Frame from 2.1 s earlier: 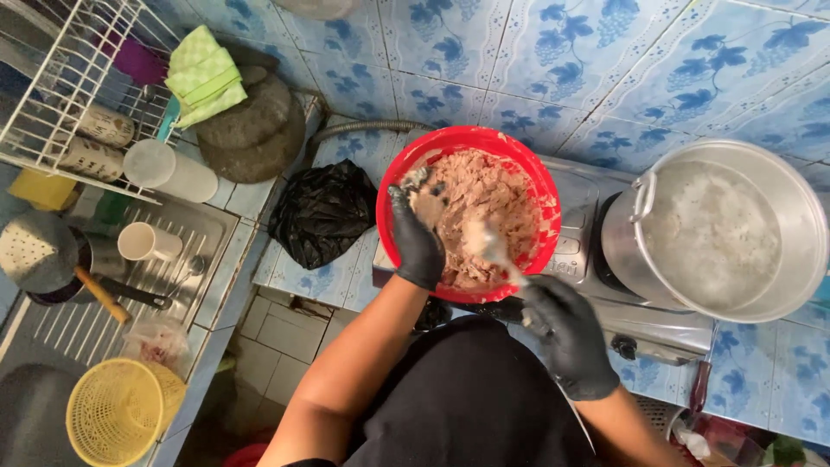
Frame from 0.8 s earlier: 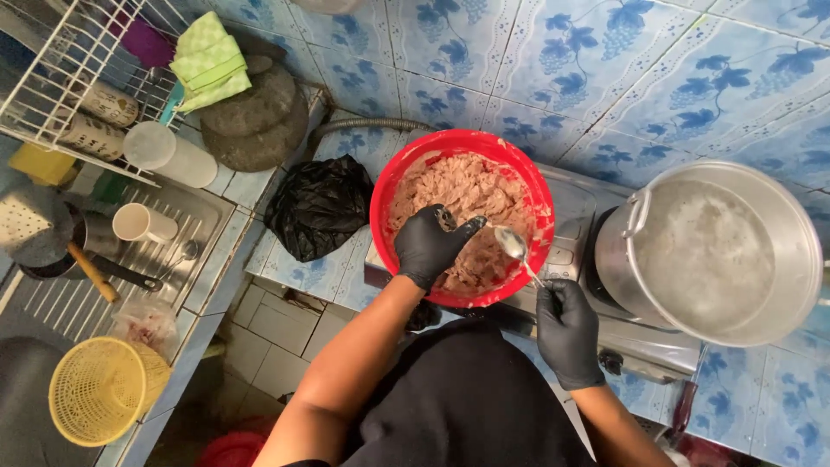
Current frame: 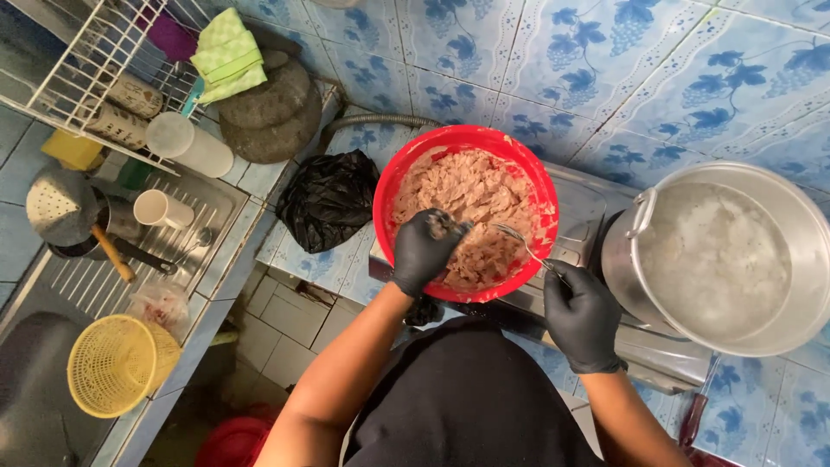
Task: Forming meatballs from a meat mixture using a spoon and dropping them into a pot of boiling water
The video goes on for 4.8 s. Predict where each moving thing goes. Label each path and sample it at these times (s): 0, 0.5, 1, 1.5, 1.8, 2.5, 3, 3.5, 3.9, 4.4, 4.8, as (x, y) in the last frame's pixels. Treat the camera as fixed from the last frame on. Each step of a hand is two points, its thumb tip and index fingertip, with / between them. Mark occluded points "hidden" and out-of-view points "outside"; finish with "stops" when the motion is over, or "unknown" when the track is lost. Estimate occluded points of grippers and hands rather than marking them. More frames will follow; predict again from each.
metal spoon: (528, 249) (501, 256) (520, 256) (481, 276) (489, 259) (463, 265) (469, 244) (468, 243) (478, 252) (458, 283) (509, 243)
pink meatball: hidden (455, 249) (433, 240) (457, 265) (451, 244) (426, 221) (432, 220) (425, 232) (432, 252) (439, 240) (445, 236)
left hand: (465, 230)/(451, 227) (417, 186)/(484, 188) (385, 202)/(446, 176) (437, 276)/(454, 206) (419, 205)/(460, 206) (397, 186)/(448, 190) (405, 185)/(451, 199) (395, 175)/(461, 171) (401, 181)/(479, 177) (408, 188)/(486, 188) (433, 198)/(485, 203)
right hand: (556, 267)/(550, 262) (525, 283)/(512, 265) (543, 296)/(537, 269) (509, 311)/(497, 286) (520, 304)/(513, 280) (492, 295)/(478, 276) (488, 284)/(483, 261) (488, 296)/(478, 266) (503, 297)/(497, 276) (489, 310)/(482, 299) (535, 294)/(536, 280)

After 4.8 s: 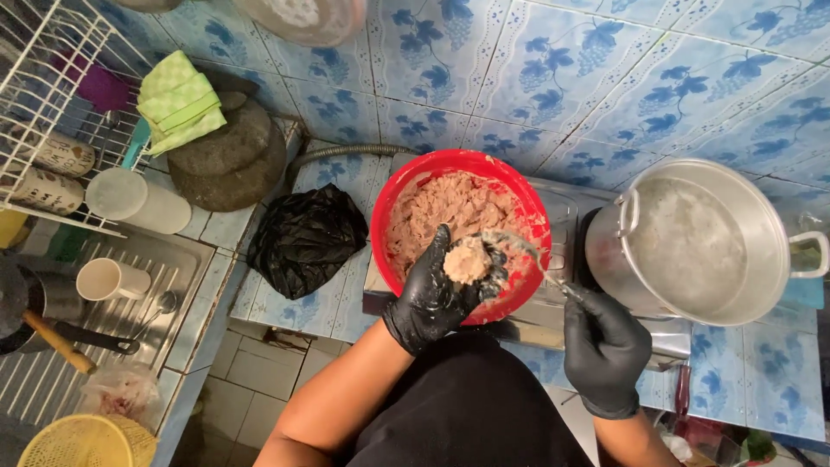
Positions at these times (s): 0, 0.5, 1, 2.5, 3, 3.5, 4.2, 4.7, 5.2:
metal spoon: (534, 259) (522, 269) (529, 271) (494, 279) (520, 270) (526, 265) (510, 270) (522, 256) (509, 280)
left hand: (451, 226)/(497, 224) (451, 240)/(482, 230) (426, 233)/(477, 203) (423, 216)/(482, 201) (452, 224)/(503, 228) (435, 222)/(479, 212) (430, 219)/(490, 213) (429, 220)/(487, 213) (432, 226)/(478, 216)
right hand: (570, 306)/(569, 292) (566, 311)/(563, 293) (551, 314)/(540, 298) (513, 321)/(504, 291) (545, 309)/(544, 289) (546, 311)/(543, 288) (535, 307)/(528, 283) (540, 302)/(540, 278) (542, 319)/(539, 298)

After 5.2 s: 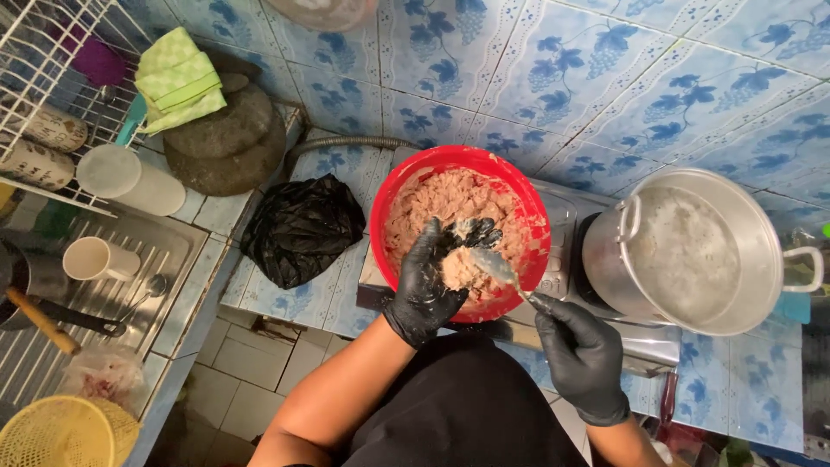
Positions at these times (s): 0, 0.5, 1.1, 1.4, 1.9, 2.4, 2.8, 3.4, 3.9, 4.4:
metal spoon: (510, 279) (509, 268) (496, 277) (503, 269) (498, 274) (519, 291) (537, 310) (578, 325) (596, 331) (589, 323)
pink meatball: (462, 270) (462, 271) (456, 267) (465, 268) (462, 271) (489, 288) (507, 288) (535, 306) (553, 316) (565, 308)
left hand: (436, 221)/(482, 213) (445, 228)/(484, 223) (434, 215)/(479, 211) (432, 212)/(490, 205) (416, 215)/(473, 192) (482, 235)/(526, 252) (486, 240)/(537, 245) (492, 251)/(549, 226) (512, 257)/(578, 239) (497, 273)/(551, 235)
right hand: (541, 320)/(539, 299) (537, 308)/(535, 287) (533, 310)/(528, 290) (527, 308)/(523, 287) (523, 318)/(520, 294) (545, 325)/(544, 306) (572, 342)/(568, 323) (612, 365)/(601, 337) (631, 373)/(624, 346) (623, 365)/(611, 337)

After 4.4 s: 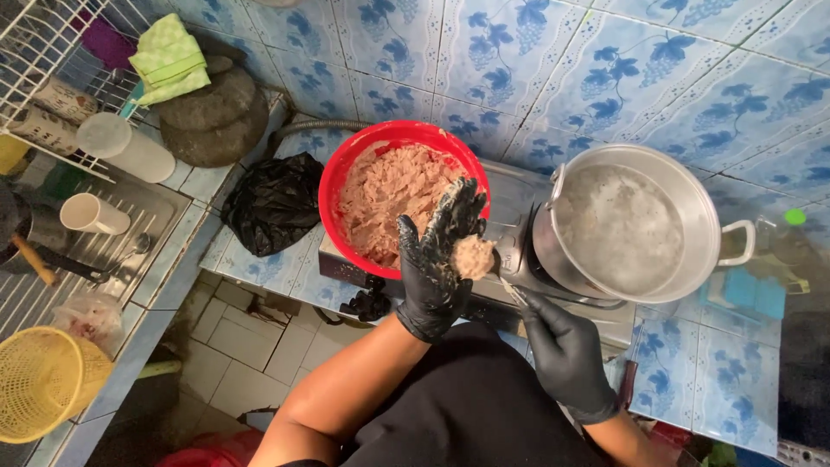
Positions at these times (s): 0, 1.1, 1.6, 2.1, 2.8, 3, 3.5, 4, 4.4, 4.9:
metal spoon: (501, 276) (527, 276) (603, 266) (644, 236) (571, 257) (529, 256) (452, 228) (433, 205) (423, 218) (412, 232)
pink meatball: (472, 257) (506, 250) (578, 240) (620, 226) hidden hidden hidden hidden hidden hidden
left hand: (403, 218)/(459, 187) (456, 216)/(506, 184) (455, 211)/(473, 192) (439, 216)/(454, 199) (358, 204)/(372, 222) (346, 203)/(357, 211) (298, 208)/(354, 190) (290, 209)/(351, 180) (295, 204)/(356, 180) (290, 203)/(350, 176)
right hand: (527, 315)/(522, 291) (549, 312)/(537, 286) (626, 303)/(617, 286) (657, 246)/(652, 239) (616, 297)/(603, 289) (551, 291)/(540, 283) (469, 237)/(465, 238) (443, 222)/(443, 216) (437, 227)/(436, 225) (431, 236)/(426, 236)

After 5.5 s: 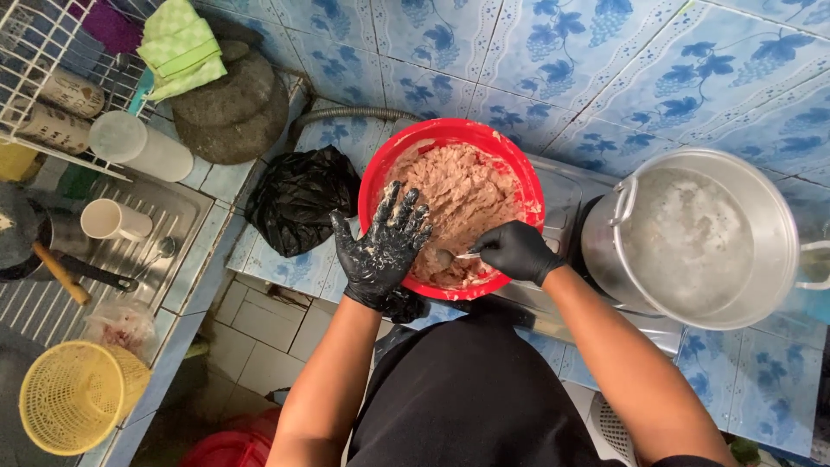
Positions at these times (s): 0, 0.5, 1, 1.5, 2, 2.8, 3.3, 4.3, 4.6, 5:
metal spoon: (458, 257) (476, 240) (473, 239) (506, 244) (479, 260) (457, 268) (459, 273) (467, 249) (462, 236) (466, 236)
pink lump of meat mixture: hidden (440, 231) (440, 233) (390, 221) hidden hidden hidden (404, 216) (430, 234) (427, 232)
left hand: (329, 217)/(394, 186) (376, 186)/(414, 196) (443, 197)/(458, 217) (360, 189)/(400, 195) unknown
right hand: (484, 253)/(473, 252) (500, 249)/(493, 243) (500, 247)/(497, 238) (527, 251)/(522, 259) (496, 267)/(498, 275) (478, 267)/(473, 267) (477, 276)/(474, 280) (496, 258)/(489, 252) (487, 249)/(488, 236) (493, 248)/(491, 239)

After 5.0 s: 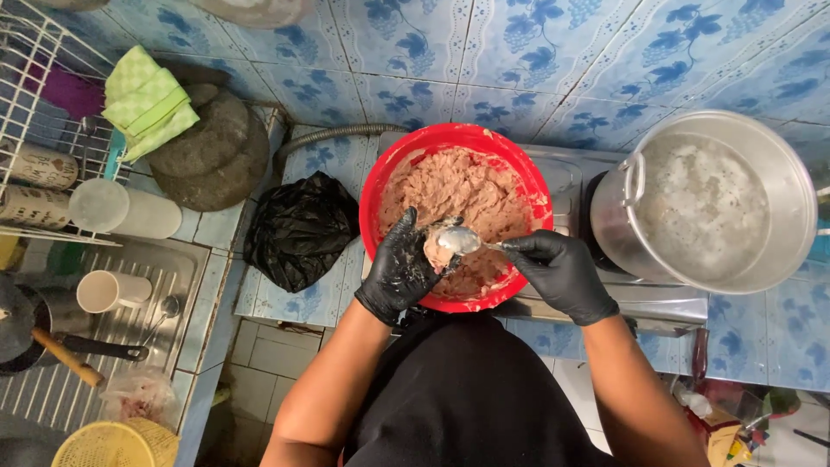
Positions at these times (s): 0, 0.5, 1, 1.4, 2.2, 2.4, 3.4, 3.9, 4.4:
metal spoon: (479, 244) (502, 253) (487, 272) (476, 285) (469, 282) (467, 281) (492, 247) (499, 245) (512, 237)
pink lump of meat mixture: (438, 248) (404, 244) (392, 235) (396, 236) (397, 234) (395, 233) (452, 241) stops
left hand: (419, 202)/(454, 215) (395, 217)/(409, 217) (377, 216)/(397, 212) (349, 218)/(396, 202) (344, 217)/(397, 201) (344, 218)/(395, 201) (460, 241)/(453, 226) (458, 241)/(455, 232) (468, 248)/(463, 239)
right hand: (508, 251)/(505, 242) (526, 254)/(526, 255) (506, 275)/(510, 278) (495, 283)/(498, 282) (490, 286)/(489, 284) (488, 280)/(485, 282) (513, 258)/(516, 255) (523, 257)/(522, 260) (536, 253)/(537, 256)

